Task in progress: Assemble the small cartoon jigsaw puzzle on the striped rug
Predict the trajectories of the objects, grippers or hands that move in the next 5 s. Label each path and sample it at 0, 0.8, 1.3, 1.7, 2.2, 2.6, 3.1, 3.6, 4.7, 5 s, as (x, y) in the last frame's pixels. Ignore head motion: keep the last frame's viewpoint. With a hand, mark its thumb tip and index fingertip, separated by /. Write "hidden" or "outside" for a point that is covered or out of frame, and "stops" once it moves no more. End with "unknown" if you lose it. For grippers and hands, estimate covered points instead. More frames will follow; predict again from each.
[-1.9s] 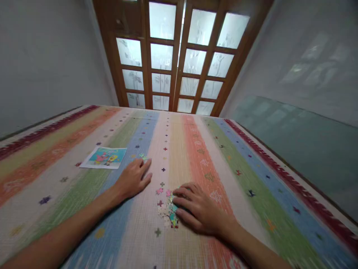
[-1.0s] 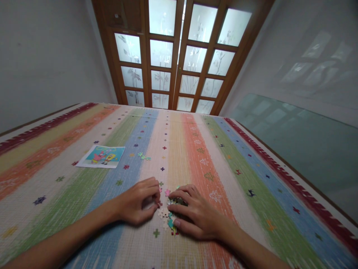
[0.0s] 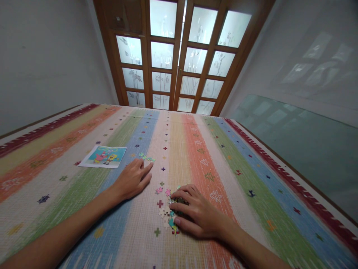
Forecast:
yellow-green puzzle piece: hidden hidden hidden hidden (155, 183) (137, 165) (136, 161) stops
left hand: (150, 174)/(153, 166) (145, 167)/(145, 161) (145, 166)/(146, 161) (159, 192)/(164, 188) (153, 183)/(152, 187) (137, 165)/(133, 167) (135, 160)/(134, 164) (159, 218)/(163, 214) (163, 203)/(166, 204) (164, 203)/(166, 204)
right hand: (175, 221)/(169, 211) (175, 220)/(170, 211) (175, 220)/(170, 211) (175, 220)/(169, 210) (175, 220)/(170, 210) (176, 219)/(170, 211) (176, 218)/(170, 211) (175, 217)/(170, 210) (179, 211)/(177, 210) (178, 211)/(176, 210)

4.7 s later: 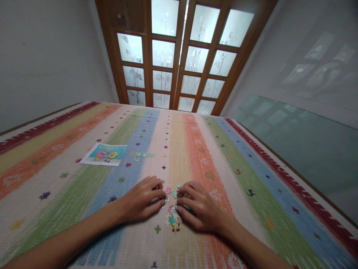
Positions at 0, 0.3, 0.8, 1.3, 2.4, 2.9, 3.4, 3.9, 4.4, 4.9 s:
puzzle piece with dark spot: hidden hidden (164, 200) (153, 176) hidden (142, 159) stops
teal puzzle piece: hidden hidden hidden hidden hidden (179, 219) (178, 211) (173, 208) (149, 168) (148, 161)
left hand: (163, 201)/(166, 202) (165, 200)/(167, 201) (164, 202)/(166, 202) (153, 176)/(153, 178) (156, 182)/(158, 180) (169, 228)/(168, 220) (168, 213)/(168, 214) (172, 210)/(174, 207) (147, 168)/(146, 172) (149, 170)/(149, 168)
right hand: (179, 208)/(177, 208) (179, 208)/(177, 208) (179, 208)/(176, 208) (179, 209)/(177, 209) (176, 221)/(172, 217) (182, 223)/(179, 220) (180, 211)/(182, 212) (176, 209)/(178, 209) (183, 198)/(181, 201) (184, 198)/(182, 201)

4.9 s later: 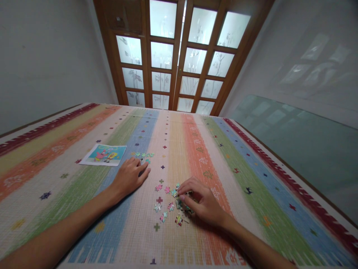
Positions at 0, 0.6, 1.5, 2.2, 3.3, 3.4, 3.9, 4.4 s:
pale turquoise puzzle piece: hidden hidden hidden (174, 198) (153, 168) (153, 164) (152, 160) (152, 159)
left hand: (149, 170)/(148, 168) (147, 169)/(150, 166) (163, 199)/(171, 193) (172, 200)/(174, 199) (154, 172)/(153, 173) (155, 172)/(153, 169) stops
right hand: (182, 196)/(181, 199) (182, 196)/(179, 193) (181, 199)/(174, 196) (186, 201)/(178, 203) (182, 197)/(178, 199) (183, 196)/(178, 198) (182, 194)/(178, 193) (180, 197)/(176, 195)

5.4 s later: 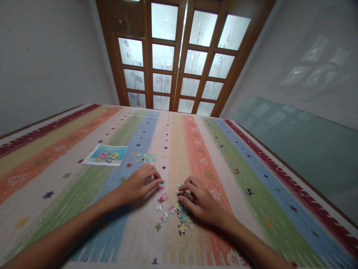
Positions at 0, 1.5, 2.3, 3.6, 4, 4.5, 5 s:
turquoise puzzle piece: (162, 182) hidden hidden (135, 165) stops
left hand: (161, 181)/(159, 186) (149, 171)/(155, 162) (134, 163)/(140, 153) (171, 205)/(179, 194) (171, 206)/(178, 202) (160, 192)/(168, 188) (170, 205)/(178, 196)
right hand: (182, 197)/(180, 195) (187, 190)/(183, 190) (189, 191)/(182, 191) (183, 192)/(176, 188) (183, 190)/(178, 187) (184, 191)/(182, 191) (182, 194)/(181, 197)

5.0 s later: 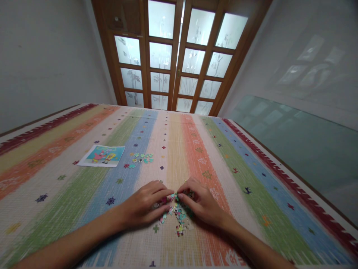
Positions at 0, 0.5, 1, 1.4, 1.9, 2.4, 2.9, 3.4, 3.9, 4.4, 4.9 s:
mint green puzzle piece: (174, 196) (172, 203) (149, 176) (139, 167) stops
left hand: (168, 206)/(176, 196) (172, 208)/(172, 205) (152, 178)/(154, 175) (138, 169)/(139, 166) (137, 168)/(138, 167) (138, 168)/(138, 167) (164, 201)/(172, 198) (166, 206)/(174, 204) (172, 205)/(179, 200) (162, 189)/(167, 190) (163, 194)/(168, 195)
right hand: (180, 195)/(179, 198) (175, 201)/(175, 204) (185, 191)/(183, 194) (187, 188)/(185, 192) (187, 191)/(182, 192) (183, 199)/(179, 197) (186, 195)/(179, 193) (183, 191)/(180, 190) (177, 198)/(175, 189) (187, 198)/(183, 195) (184, 189)/(178, 190)

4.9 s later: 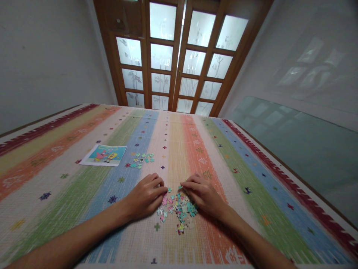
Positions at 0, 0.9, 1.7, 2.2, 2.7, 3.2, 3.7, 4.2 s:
aqua puzzle piece: hidden hidden hidden (182, 189) (173, 196) (142, 164) stops
left hand: (164, 193)/(169, 194) (171, 211)/(180, 195) (168, 201)/(176, 189) (170, 203)/(177, 194) (169, 197)/(174, 199) (143, 166)/(141, 167) (156, 180)/(159, 181) (166, 201)/(175, 194)
right hand: (185, 189)/(178, 189) (190, 187)/(186, 187) (187, 188)/(182, 190) (185, 191)/(184, 191) (177, 199)/(175, 199) (188, 185)/(185, 186) (190, 185)/(185, 185) (191, 190)/(180, 187)

